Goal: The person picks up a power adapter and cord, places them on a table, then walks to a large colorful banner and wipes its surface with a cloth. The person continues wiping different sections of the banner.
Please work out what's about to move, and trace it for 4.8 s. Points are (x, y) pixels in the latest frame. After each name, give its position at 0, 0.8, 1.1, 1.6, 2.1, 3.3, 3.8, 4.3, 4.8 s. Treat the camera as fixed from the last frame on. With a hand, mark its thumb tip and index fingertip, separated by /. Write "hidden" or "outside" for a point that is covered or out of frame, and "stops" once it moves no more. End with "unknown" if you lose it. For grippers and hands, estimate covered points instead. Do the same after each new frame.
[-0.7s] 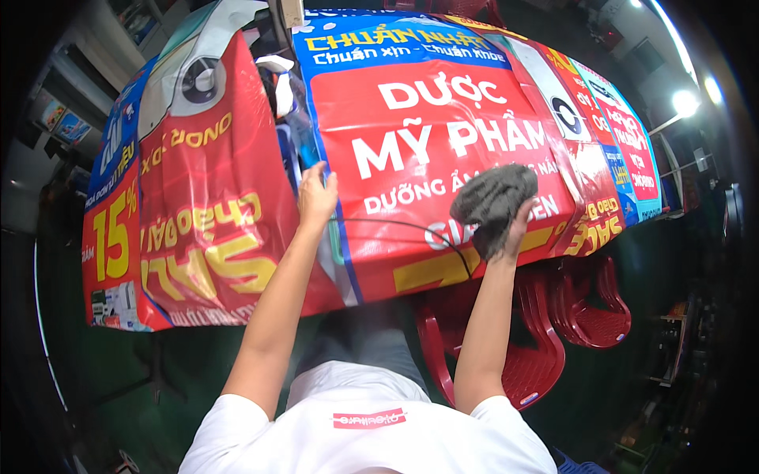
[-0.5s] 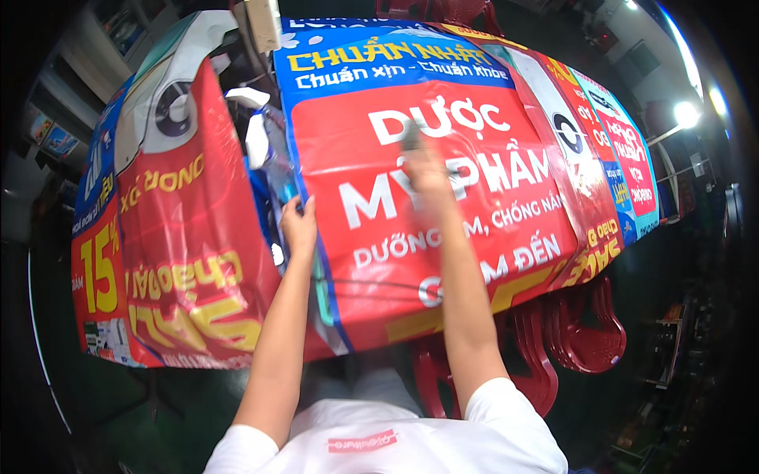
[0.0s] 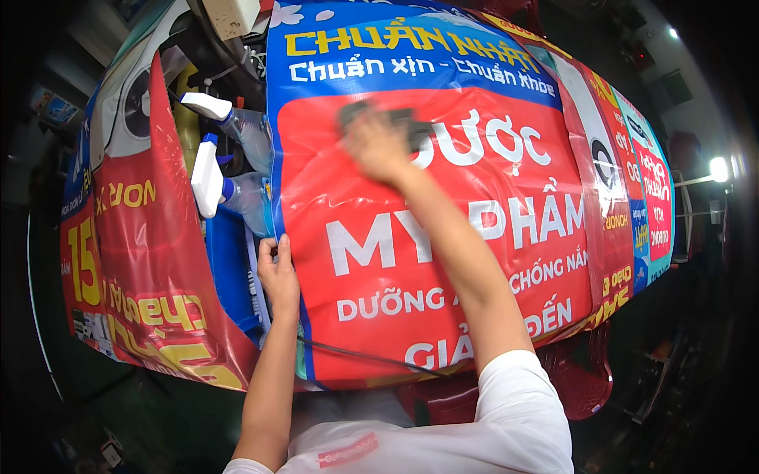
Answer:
dark grey cloth: (382, 123) (372, 81) (522, 101) (545, 133) (560, 169) (516, 292) (486, 215) (493, 290) (364, 178)
left hand: (282, 236)/(285, 247) (277, 247)/(282, 260) (270, 246)/(276, 259) (258, 250)/(264, 264) (254, 243)/(259, 255) (252, 225)/(257, 232) (261, 230)/(266, 241) (274, 232)/(278, 243) (278, 230)/(284, 242)
right hand: (347, 144)/(350, 122) (372, 108)/(358, 96) (491, 115)/(486, 103) (521, 131)/(524, 123) (548, 185)/(546, 182) (511, 329)/(509, 310) (482, 244)/(483, 224) (486, 325)/(478, 306) (377, 208)/(370, 180)

